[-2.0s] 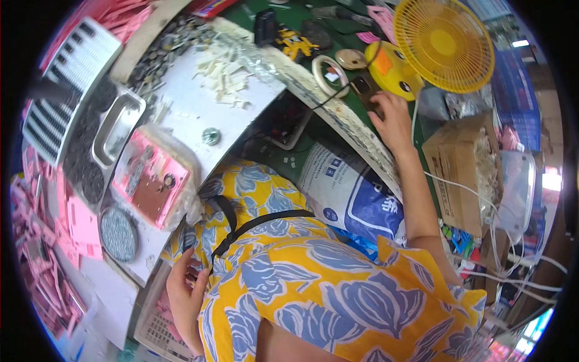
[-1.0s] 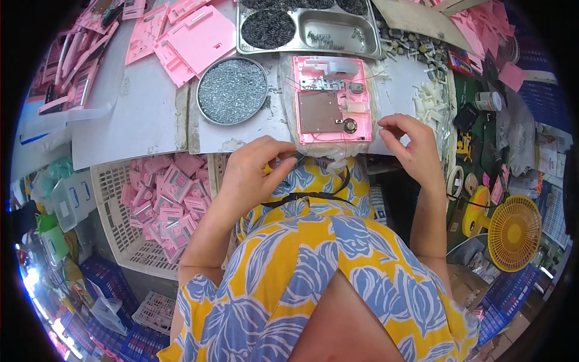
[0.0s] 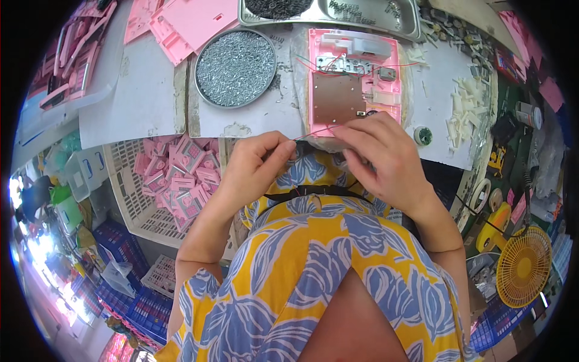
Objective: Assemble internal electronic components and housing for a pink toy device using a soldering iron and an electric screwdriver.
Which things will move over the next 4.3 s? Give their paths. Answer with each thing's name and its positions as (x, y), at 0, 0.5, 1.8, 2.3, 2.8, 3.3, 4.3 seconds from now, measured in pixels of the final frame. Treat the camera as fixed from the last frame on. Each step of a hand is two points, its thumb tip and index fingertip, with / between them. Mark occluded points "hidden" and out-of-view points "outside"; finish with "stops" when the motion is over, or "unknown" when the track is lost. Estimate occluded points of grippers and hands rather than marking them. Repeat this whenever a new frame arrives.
black-handled soldering iron: (527, 191) (527, 191) (527, 191) (527, 191) (523, 200) (528, 227) (444, 121)
left hand: (291, 145)/(290, 160) (315, 177)/(310, 175) (315, 145)/(317, 134) (383, 77)/(390, 67) (381, 83)/(381, 77) (374, 81)/(376, 73) (378, 77)/(375, 76)
right hand: (351, 151)/(342, 129) (326, 147)/(327, 135) (403, 83)/(403, 72) (467, 141)/(469, 133) (518, 200)/(517, 201) (520, 256)/(524, 236) (437, 135)/(446, 125)

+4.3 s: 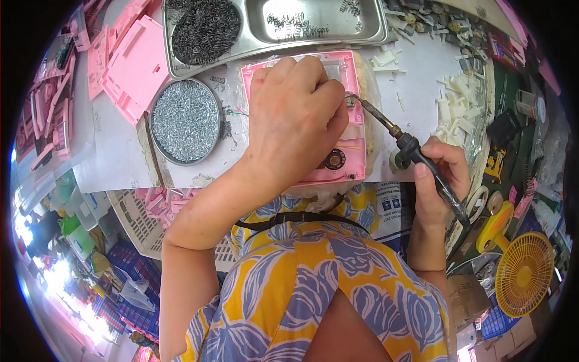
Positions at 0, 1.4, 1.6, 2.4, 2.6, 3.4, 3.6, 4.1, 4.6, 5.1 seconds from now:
black-handled soldering iron: (418, 156) (412, 160) (416, 159) (429, 168) (435, 166) (423, 145) (385, 108) (300, 86) (343, 112) (360, 168)
left hand: (335, 103)/(329, 105) (334, 102)/(333, 99) (332, 101)/(332, 100) (327, 111)/(324, 86) (259, 138)/(254, 99) (271, 114)/(263, 105) (306, 104)/(302, 102) (306, 112)/(308, 103) (299, 103)/(292, 98) (298, 95)/(289, 92)
right hand: (414, 164)/(426, 149) (400, 171)/(415, 153) (406, 171)/(419, 153) (419, 172)/(434, 156) (430, 171)/(443, 156) (426, 151)/(441, 126) (380, 126)/(396, 79) (329, 110)/(329, 50) (346, 126)/(351, 87) (390, 148)/(401, 121)

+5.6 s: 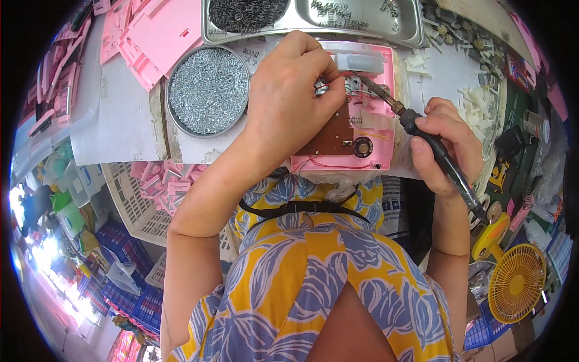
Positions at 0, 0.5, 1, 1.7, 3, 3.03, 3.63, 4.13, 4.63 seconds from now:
black-handled soldering iron: (427, 137) (425, 137) (429, 137) (421, 132) (443, 144) (443, 144) (455, 151) (465, 158) (451, 144)
left hand: (333, 79)/(326, 75) (333, 79)/(326, 75) (335, 80)/(327, 77) (338, 77)/(329, 73) (334, 77)/(328, 71) (334, 78)/(328, 71) (336, 78)/(327, 74) (365, 138)/(374, 123) (360, 131)/(359, 123)
right hand: (410, 140)/(422, 119) (408, 138)/(419, 121) (413, 140)/(424, 124) (407, 132)/(414, 115) (430, 149)/(443, 130) (430, 149)/(444, 130) unknown

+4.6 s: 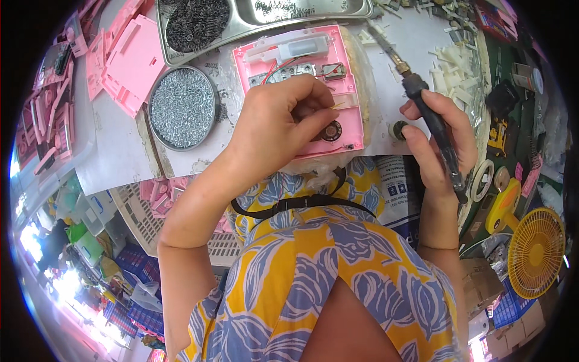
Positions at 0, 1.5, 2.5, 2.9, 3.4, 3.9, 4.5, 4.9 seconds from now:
black-handled soldering iron: (425, 107) (419, 164) (428, 168) (416, 168) (415, 165) (510, 197) (541, 173) (541, 173)
left hand: (327, 116)/(324, 108) (328, 122)/(329, 114) (325, 125)/(338, 117) (322, 124)/(338, 114) (320, 127)/(338, 114) (315, 121)/(327, 114) (314, 119)/(331, 103) (274, 110)/(280, 89)
right hand: (407, 132)/(428, 94) (409, 166)/(414, 152) (421, 171)/(426, 157) (407, 174)/(411, 159) (404, 170)/(407, 154) (513, 200)/(517, 193) (534, 186)/(532, 179) (346, 155)/(347, 129)

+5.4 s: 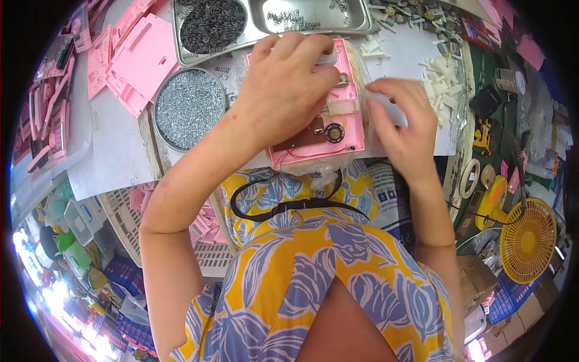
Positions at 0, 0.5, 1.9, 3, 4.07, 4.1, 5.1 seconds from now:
small black box-shaped device: (485, 102) (485, 102) (485, 102) (485, 102) (486, 111) (485, 125) (493, 199)
left hand: (321, 92)/(330, 78) (305, 95)/(319, 85) (286, 122)/(318, 97) (301, 132)/(327, 93) (292, 140)/(309, 89) (292, 141)/(310, 90) (290, 137)/(316, 87)
right hand: (364, 106)/(367, 94) (350, 77)/(363, 81) (354, 85)/(359, 86) (347, 83)/(356, 87) (501, 123)/(511, 114) (496, 132)/(506, 121) (486, 212)/(486, 212)

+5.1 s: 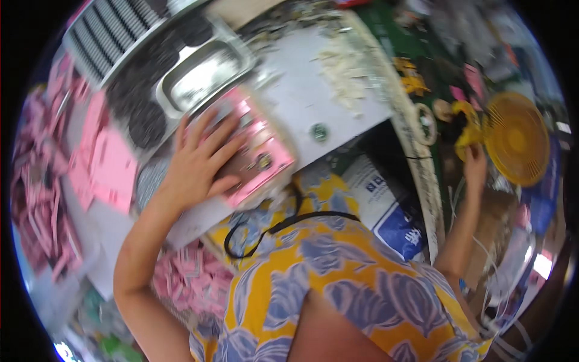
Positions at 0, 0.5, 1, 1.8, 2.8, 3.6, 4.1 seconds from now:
pink plastic back cover: hidden hidden hidden outside (255, 111) (316, 65) (311, 73)
left hand: (238, 182)/(238, 134) (245, 185)/(247, 133) (85, 215)/(55, 128) (65, 206)/(42, 136) (116, 192)/(84, 133) (259, 207)/(267, 210) (243, 207)/(258, 217)
right hand: (463, 142)/(465, 142) (375, 119)/(372, 103) (342, 75)/(336, 63) outside (282, 57)/(270, 27) (348, 69)/(339, 45) (339, 78)/(332, 54)

